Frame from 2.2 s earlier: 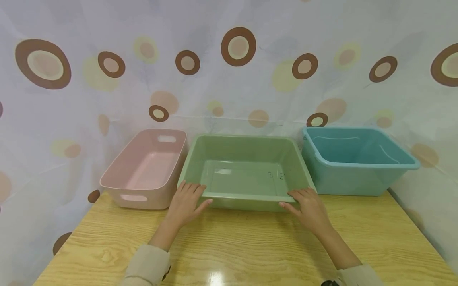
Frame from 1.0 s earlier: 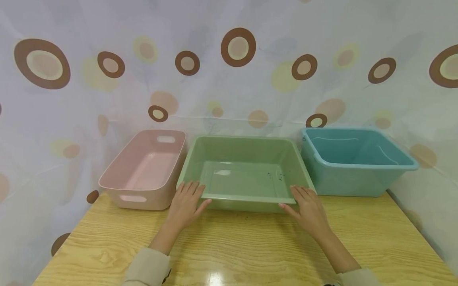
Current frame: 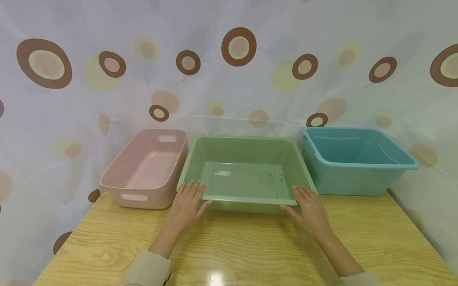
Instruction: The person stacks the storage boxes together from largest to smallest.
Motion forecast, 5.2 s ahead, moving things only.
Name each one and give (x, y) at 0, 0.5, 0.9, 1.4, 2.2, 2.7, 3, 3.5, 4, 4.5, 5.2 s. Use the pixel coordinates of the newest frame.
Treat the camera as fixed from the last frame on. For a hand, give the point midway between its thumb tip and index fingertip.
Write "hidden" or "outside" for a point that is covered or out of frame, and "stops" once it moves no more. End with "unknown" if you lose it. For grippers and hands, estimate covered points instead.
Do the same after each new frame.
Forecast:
green plastic tub: (247, 175) (247, 175) (247, 177) (246, 178) (247, 179) (247, 180) (247, 180) (247, 181) (248, 182) (248, 183) (249, 186)
left hand: (215, 191) (215, 192) (215, 192) (215, 194) (214, 196) (214, 197) (214, 198) (213, 199) (214, 201) (213, 203) (214, 206)
right hand: (290, 195) (290, 195) (290, 196) (290, 198) (292, 200) (291, 201) (291, 202) (292, 203) (292, 205) (293, 207) (294, 210)

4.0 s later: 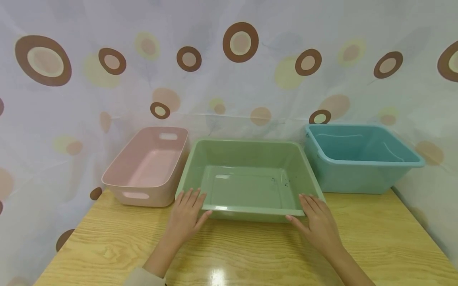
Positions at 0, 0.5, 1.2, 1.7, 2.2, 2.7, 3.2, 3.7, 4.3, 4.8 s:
green plastic tub: (250, 180) (250, 182) (250, 184) (251, 186) stops
left hand: (216, 199) (215, 201) (215, 204) (215, 206) (215, 208) (215, 210) stops
right hand: (295, 203) (295, 206) (296, 209) (297, 211) (299, 212) (299, 213) (300, 216) stops

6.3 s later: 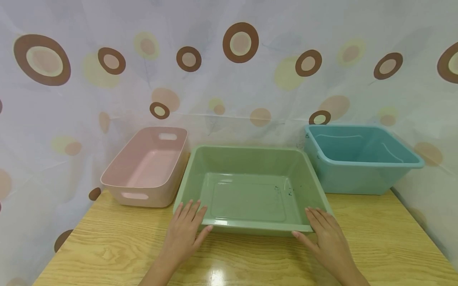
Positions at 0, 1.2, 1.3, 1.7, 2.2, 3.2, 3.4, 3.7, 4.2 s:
left hand: (216, 212) (215, 214) (214, 213) (205, 211) (182, 205) (144, 184) (141, 182) (136, 180) (130, 174)
right hand: (301, 219) (300, 217) (299, 215) (288, 208) (267, 202) (222, 196) (215, 195) (203, 193) (184, 184)

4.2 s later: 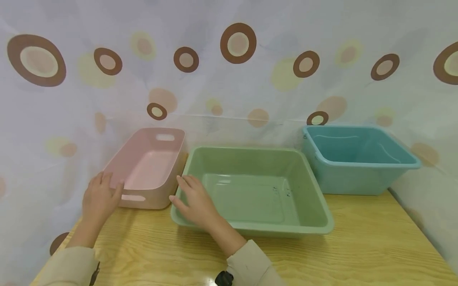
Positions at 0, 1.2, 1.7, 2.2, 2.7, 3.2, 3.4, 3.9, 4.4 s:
left hand: (127, 175) (125, 178) (124, 178) (123, 179) (122, 182) (119, 183) (119, 183) stops
right hand: (181, 185) (170, 184) (167, 187) (163, 189) (163, 190) (163, 191) (163, 192) (163, 193) (160, 197)

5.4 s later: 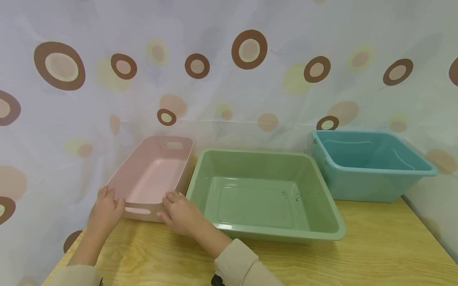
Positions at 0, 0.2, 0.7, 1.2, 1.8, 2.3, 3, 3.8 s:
pink plastic basket with handle slots: (151, 178) (150, 179) (149, 180) (148, 182) (147, 184) stops
left hand: (127, 192) (126, 193) (125, 195) (123, 197) (120, 200) (119, 200) (114, 198) (111, 197)

